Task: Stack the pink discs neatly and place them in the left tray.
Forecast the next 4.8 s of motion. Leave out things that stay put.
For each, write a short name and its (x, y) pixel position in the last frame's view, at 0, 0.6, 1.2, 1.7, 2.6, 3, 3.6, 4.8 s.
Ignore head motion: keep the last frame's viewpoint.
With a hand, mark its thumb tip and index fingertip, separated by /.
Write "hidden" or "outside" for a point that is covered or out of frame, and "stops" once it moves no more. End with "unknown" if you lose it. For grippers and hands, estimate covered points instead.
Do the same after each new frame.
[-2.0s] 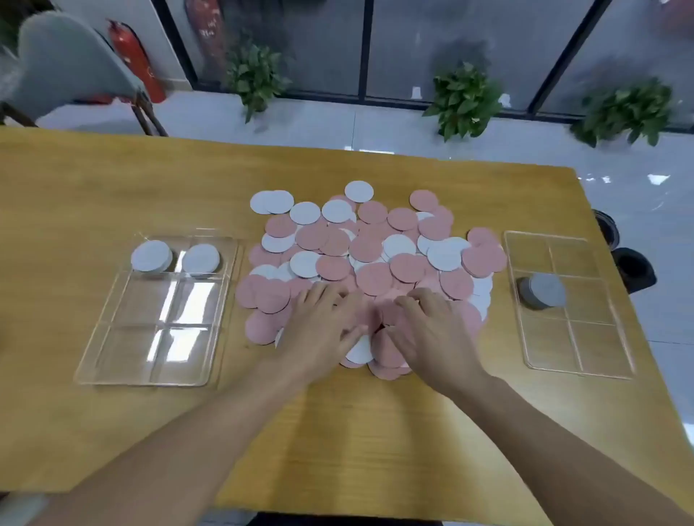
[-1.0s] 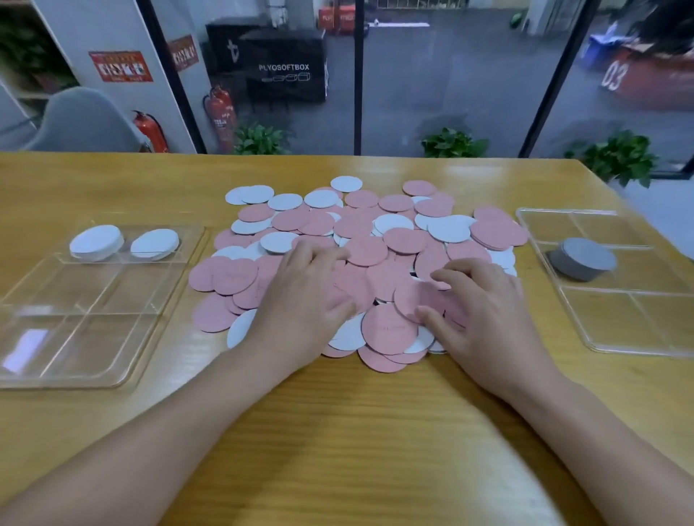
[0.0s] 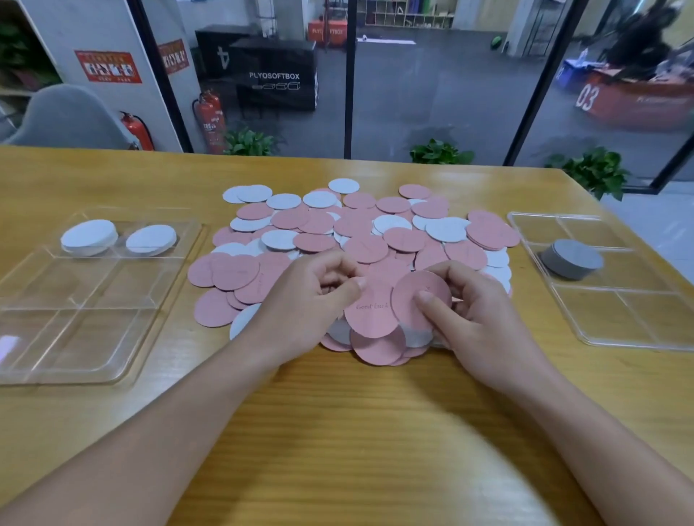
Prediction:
stack of pink discs: (421, 299) (424, 335) (417, 320) (409, 320) (401, 317) (415, 321) (417, 318) (406, 320)
pink disc: (378, 345) (376, 340) (376, 331) hidden hidden hidden hidden hidden
pink disc: hidden hidden hidden hidden hidden (389, 280) (364, 306) hidden
left hand: (357, 280)/(355, 290) (375, 335)/(375, 313) (366, 306)/(368, 304) (343, 289)/(342, 273) (361, 299)/(378, 301) (371, 297)/(377, 296) (361, 303)/(356, 287) (326, 288)/(364, 284)
right hand: (424, 295)/(421, 291) (428, 339)/(435, 339) (420, 325)/(412, 315) (415, 325)/(417, 324) (402, 319)/(394, 306) (415, 323)/(416, 318) (417, 320)/(418, 315) (412, 326)/(418, 325)

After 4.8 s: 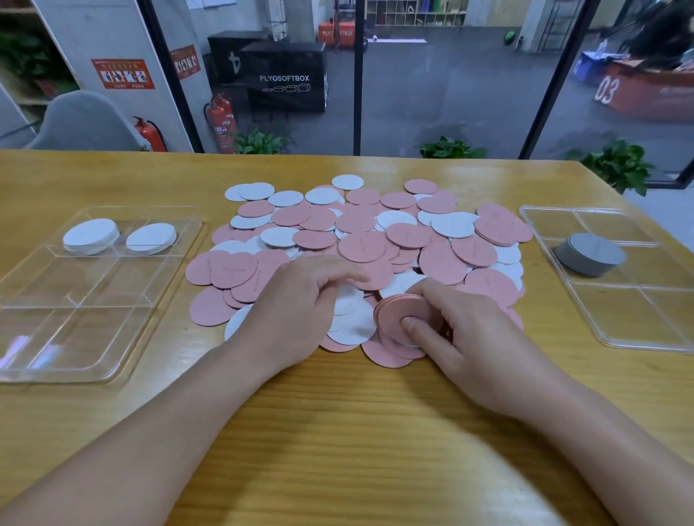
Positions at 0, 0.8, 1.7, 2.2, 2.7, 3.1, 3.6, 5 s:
pink disc: (371, 273) (358, 310) hidden hidden hidden hidden hidden hidden
pink disc: hidden hidden hidden hidden (362, 261) (354, 296) (358, 296) hidden
left hand: (324, 286)/(363, 281) (363, 305)/(356, 286) (353, 294)/(343, 283) (349, 296)/(375, 297) (356, 285)/(352, 289) (344, 295)/(354, 272) (348, 284)/(346, 279) (346, 282)/(348, 280)
right hand: (413, 325)/(419, 324) (414, 322)/(426, 325) (415, 317)/(426, 319) (405, 326)/(405, 321) (403, 331)/(416, 331) (405, 331)/(415, 332) (410, 321)/(416, 317) (409, 325)/(410, 321)

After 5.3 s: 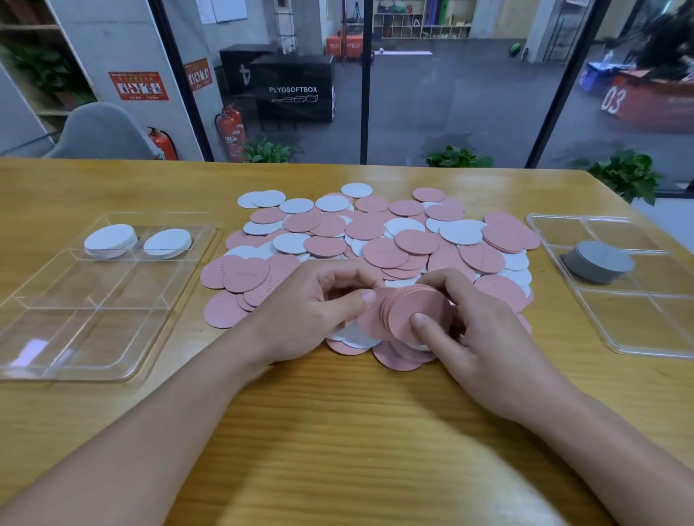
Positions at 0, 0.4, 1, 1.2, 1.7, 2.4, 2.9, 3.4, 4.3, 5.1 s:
stack of pink discs: (418, 316) (408, 325) (410, 325) (411, 324) (411, 324) (383, 389) (372, 427) stops
stack of pink discs: hidden hidden hidden hidden hidden hidden hidden hidden (410, 275) (424, 301)
pink disc: hidden (361, 276) (354, 293) (354, 292) hidden hidden hidden hidden hidden hidden
left hand: (363, 295)/(372, 303) (359, 281)/(370, 281) (359, 297)/(349, 275) (355, 289)/(350, 275) (363, 315)/(378, 307) (368, 411)/(361, 409) (337, 429)/(336, 417) (339, 300)/(337, 315) (373, 280)/(358, 251) (368, 273)/(388, 278)
right hand: (420, 322)/(419, 299) (414, 334)/(416, 330) (414, 331)/(419, 331) (414, 331)/(418, 330) (413, 330)/(416, 319) (388, 421)/(380, 380) (381, 413)/(387, 416) (397, 324)/(401, 332) (414, 283)/(428, 261) (426, 303)/(434, 309)

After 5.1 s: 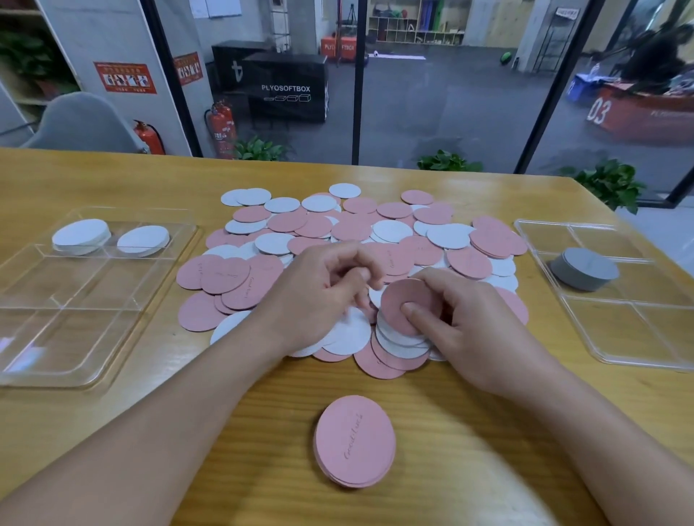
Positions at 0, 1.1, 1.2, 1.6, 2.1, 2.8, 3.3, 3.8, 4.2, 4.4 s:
stack of pink discs: (410, 306) (416, 297) (412, 305) (414, 309) (420, 305) (413, 300) (409, 307) (411, 299) (396, 318) (393, 320)
left hand: (353, 276)/(372, 281) (361, 280)/(364, 287) (367, 287)/(384, 293) (371, 290)/(396, 287) (367, 302)/(362, 280) (368, 290)/(385, 288) (362, 300)/(353, 279) (335, 281)/(341, 280) (340, 296)/(371, 303) (328, 283)/(339, 282)
right hand: (412, 309)/(419, 315) (419, 299)/(421, 295) (416, 306)/(414, 291) (415, 312)/(427, 318) (421, 307)/(430, 314) (417, 304)/(414, 294) (413, 315)/(432, 323) (414, 304)/(422, 306) (401, 327)/(393, 318) (399, 326)/(401, 327)

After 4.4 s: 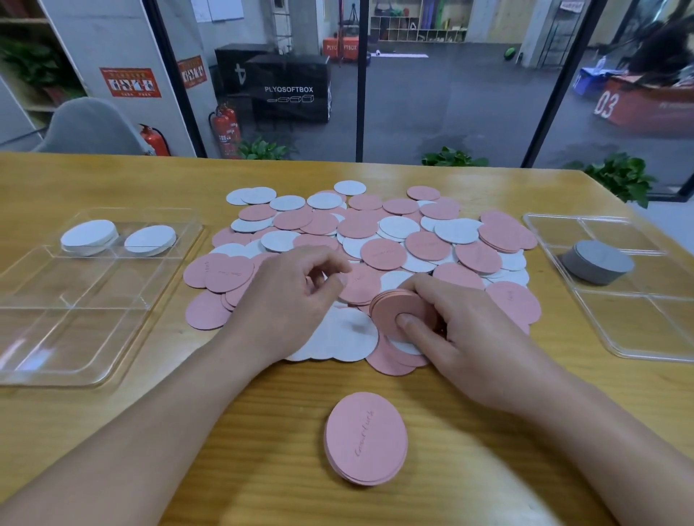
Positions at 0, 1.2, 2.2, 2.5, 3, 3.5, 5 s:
stack of pink discs: (402, 314) (403, 313) (401, 314) (406, 304) (391, 320) (387, 321) (372, 430)
left hand: (336, 278)/(347, 277) (352, 296)/(379, 301) (340, 280)/(341, 249) (345, 279)/(350, 287) (367, 330)/(368, 325) (363, 319)/(346, 329) (315, 302)/(329, 253)
right hand: (409, 320)/(411, 322) (411, 320)/(404, 313) (406, 321)/(406, 319) (411, 310)/(407, 295) (392, 333)/(400, 324) (410, 319)/(409, 315) (326, 311)/(336, 286)

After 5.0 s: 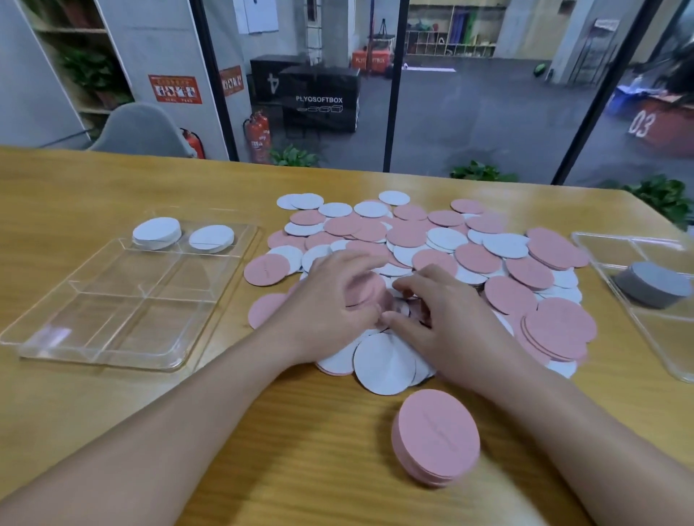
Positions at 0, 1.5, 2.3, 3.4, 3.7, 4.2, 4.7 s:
stack of pink discs: (419, 307) (424, 310) (443, 296) (432, 298) (417, 312) stops
pink disc: hidden hidden hidden hidden hidden (317, 297) (337, 274)
left hand: (376, 305)/(390, 259) (359, 292)/(385, 283) (373, 281)/(372, 279) (373, 287)/(389, 283) (372, 290)/(398, 293) (329, 307)/(324, 280) (323, 257)/(326, 264)
right hand: (386, 314)/(394, 291) (427, 297)/(433, 304) (445, 297)/(449, 295) (433, 301)/(440, 294) (419, 318)/(423, 315) (418, 317)/(435, 324) (420, 312)/(440, 323)

